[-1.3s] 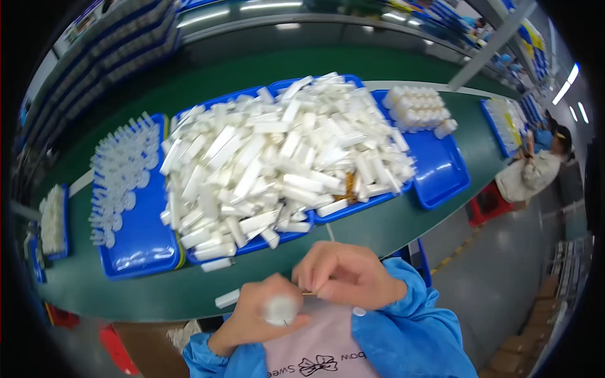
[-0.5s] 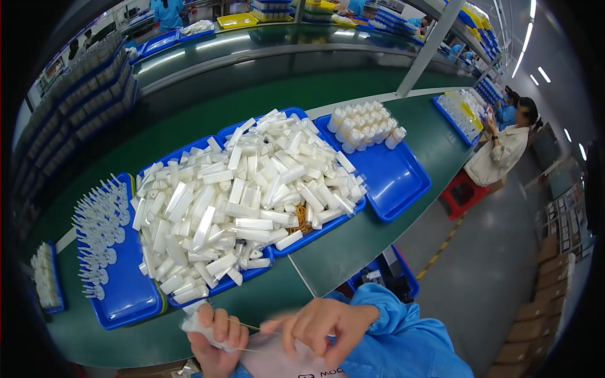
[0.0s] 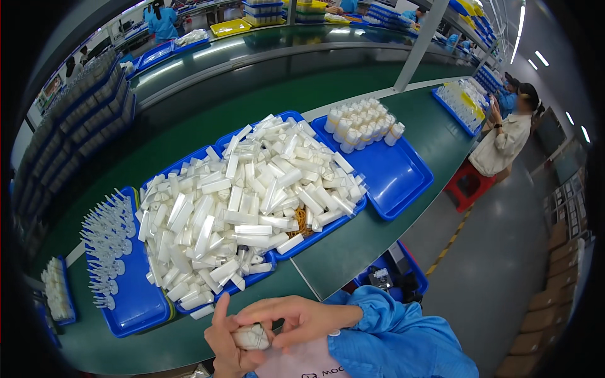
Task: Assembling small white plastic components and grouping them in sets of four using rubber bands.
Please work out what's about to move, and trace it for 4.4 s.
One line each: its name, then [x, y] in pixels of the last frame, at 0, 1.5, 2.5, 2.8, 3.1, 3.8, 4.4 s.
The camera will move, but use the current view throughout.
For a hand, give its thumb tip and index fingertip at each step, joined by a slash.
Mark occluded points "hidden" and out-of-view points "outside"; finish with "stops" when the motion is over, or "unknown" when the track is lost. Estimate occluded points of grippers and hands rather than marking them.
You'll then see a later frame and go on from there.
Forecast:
bundle of four white components: [251, 337] [253, 335] [308, 285] [280, 321] [283, 322] [342, 268] [379, 205]
yellow rubber band: [258, 337] [256, 339] hidden hidden [283, 323] [338, 261] [380, 204]
white plastic component: [202, 312] [202, 312] [202, 312] [202, 312] [202, 312] [261, 301] [260, 298]
left hand: [263, 358]/[219, 296] [195, 302]/[233, 266] [222, 336]/[197, 324] [229, 324]/[206, 309] [244, 325]/[223, 304] [276, 311]/[271, 297] [255, 313]/[256, 306]
right hand: [276, 344]/[238, 317] [261, 359]/[242, 327] [299, 291]/[295, 281] [266, 327]/[236, 291] [264, 319]/[248, 292] [337, 258]/[338, 238] [386, 217]/[386, 189]

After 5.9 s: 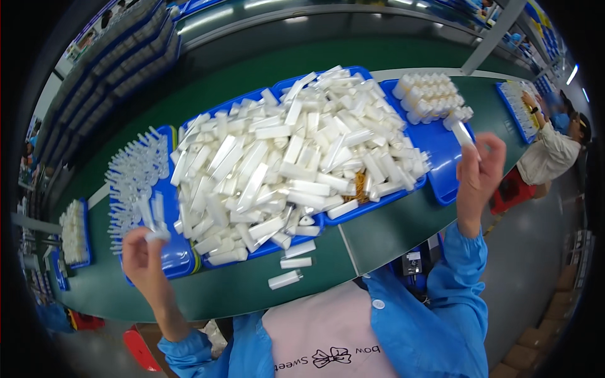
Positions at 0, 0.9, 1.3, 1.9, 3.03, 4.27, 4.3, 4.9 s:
four-pronged plastic holder: [155, 227] [295, 308] [292, 304] [245, 296] [288, 306] [242, 295] [240, 295] [260, 309]
white plastic component: [463, 137] [332, 261] [313, 293] [247, 272] [303, 295] [256, 270] [254, 270] [264, 284]
white plastic component: [296, 263] [296, 263] [296, 263] [297, 264] [314, 264] [242, 266] [240, 266] [276, 286]
white plastic component: [285, 280] [285, 280] [285, 280] [285, 280] [285, 280] [285, 280] [285, 280] [356, 247]
left hand: [156, 237]/[150, 231] [288, 315]/[290, 306] [294, 307]/[288, 296] [244, 299]/[233, 291] [282, 317]/[288, 313] [242, 297]/[231, 290] [238, 296]/[227, 289] [256, 311]/[259, 307]
right hand: [468, 143]/[470, 138] [336, 255]/[335, 228] [310, 293]/[310, 275] [316, 264]/[316, 256] [326, 250]/[322, 240] [301, 282]/[290, 261] [300, 283]/[289, 265] [352, 237]/[343, 233]

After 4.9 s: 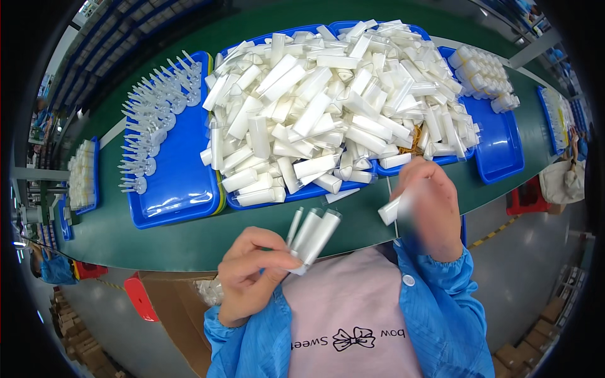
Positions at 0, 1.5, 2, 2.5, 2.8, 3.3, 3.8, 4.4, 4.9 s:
four-pronged plastic holder: [298, 264] [256, 242] [250, 243] [328, 266] [353, 265] [355, 263] [353, 250] [319, 241] [309, 238]
white plastic component: [307, 232] [271, 210] [265, 209] [321, 226] [348, 230] [349, 232] hidden hidden hidden
white plastic component: [320, 237] [247, 209] [242, 209] [335, 230] [360, 234] [359, 235] hidden hidden hidden
white plastic component: [395, 208] [259, 206] [254, 207] [356, 238] [384, 242] [384, 244] hidden hidden hidden
white plastic component: [342, 195] [342, 194] [350, 231] [408, 196] [400, 192] [381, 215] [361, 236] hidden hidden
left hand: [292, 265]/[297, 261] [251, 245]/[245, 235] [243, 247]/[236, 235] [309, 269]/[330, 261] [326, 270]/[357, 270] [325, 271]/[360, 270] [347, 256]/[324, 201] [350, 266]/[357, 219] [344, 260]/[347, 213]
right hand: [417, 190]/[406, 184] [348, 223]/[339, 206] [360, 235]/[343, 222] [424, 163]/[413, 169] [416, 154]/[401, 169] [380, 186]/[378, 190] [354, 226]/[361, 222] [420, 139]/[423, 136] [434, 139]/[436, 138]

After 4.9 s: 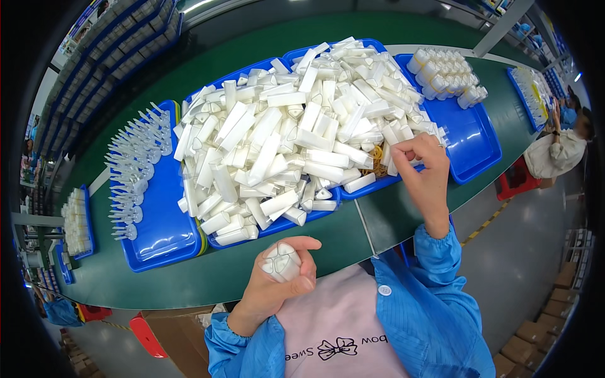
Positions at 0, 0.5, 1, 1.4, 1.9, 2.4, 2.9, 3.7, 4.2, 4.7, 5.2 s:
four-pronged plastic holder: [281, 269] [281, 270] [281, 272] [295, 273] [302, 265] [251, 269] [293, 276] [473, 113] [456, 101] stops
yellow rubber band: hidden hidden [388, 155] [335, 229] [292, 293] [299, 275] [297, 276] [479, 112] hidden hidden hidden
four-pronged plastic holder: hidden hidden hidden hidden hidden hidden hidden hidden hidden [124, 227] [130, 246]
right hand: [395, 154]/[397, 153] [379, 154]/[388, 154] [394, 147]/[399, 148] [350, 233]/[357, 228] [317, 310]/[304, 306] [399, 276]/[373, 291] [321, 289]/[286, 254] [485, 117]/[490, 100] [461, 97]/[468, 85] [424, 116]/[422, 99] [399, 159]/[405, 134]

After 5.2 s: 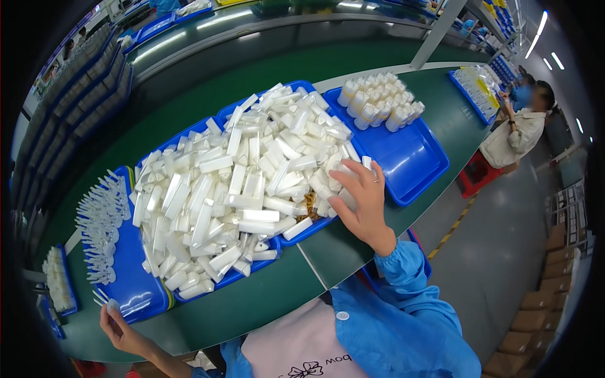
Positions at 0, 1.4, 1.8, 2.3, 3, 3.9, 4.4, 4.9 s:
four-pronged plastic holder: [110, 304] [124, 308] [213, 321] [286, 321] [282, 318] [275, 315] [209, 317] [259, 330]
white plastic component: hidden [327, 277] [345, 263] [316, 266] [311, 271] [286, 291] [207, 289] [276, 310]
white plastic component: hidden hidden hidden hidden hidden hidden [278, 253] [299, 259]
handful of white plastic components: [348, 189] [316, 241] [309, 248] stops
left hand: [108, 310]/[104, 304] [123, 316]/[116, 306] [216, 322]/[206, 321] [283, 327]/[279, 318] [281, 325]/[276, 315] [274, 319]/[262, 307] [206, 316]/[195, 314] [258, 332]/[258, 327]
right hand: [332, 198]/[334, 174] [318, 282]/[325, 276] [368, 243]/[354, 220] [326, 257]/[318, 242] [318, 268]/[315, 253] [294, 287]/[284, 261] [296, 263]/[290, 247] [310, 248]/[303, 227]

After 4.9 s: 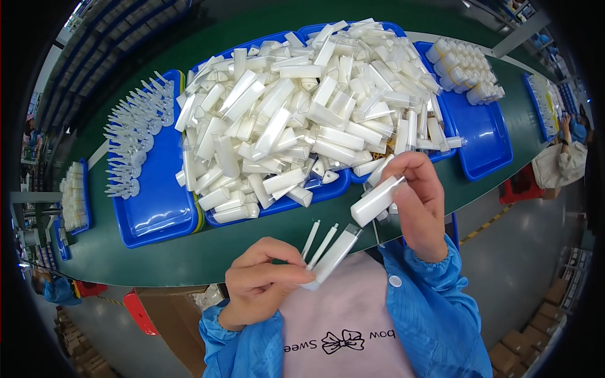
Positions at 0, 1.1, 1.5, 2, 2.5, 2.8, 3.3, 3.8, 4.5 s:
four-pronged plastic holder: [308, 276] [305, 263] [281, 252] [315, 269] [321, 280] [312, 281] [283, 258] [305, 277] [314, 282]
white plastic component: [336, 255] [301, 227] [290, 217] [322, 236] [323, 248] [320, 245] [274, 226] [299, 243] [308, 250]
white plastic component: [377, 200] [327, 238] [300, 225] [340, 250] [343, 262] [337, 259] [325, 253] [314, 247] [321, 253]
white plastic component: hidden hidden [333, 182] [361, 202] [359, 225] [336, 258] [295, 229] [328, 255] [336, 262]
white plastic component: hidden hidden hidden hidden hidden hidden [324, 169] [350, 198] [349, 214]
left hand: [304, 279]/[310, 273] [304, 269]/[297, 249] [278, 255]/[277, 246] [298, 278]/[322, 271] [296, 292]/[325, 285] [310, 277]/[308, 264] [276, 262]/[278, 253] [302, 287]/[310, 283] [305, 294]/[322, 288]
right hand: [394, 191]/[390, 164] [349, 230]/[346, 194] [337, 189]/[333, 171] [376, 187]/[373, 162] [366, 215]/[362, 198] [345, 255]/[337, 226] [332, 181]/[315, 170] [372, 181]/[364, 165] [367, 192]/[356, 178]

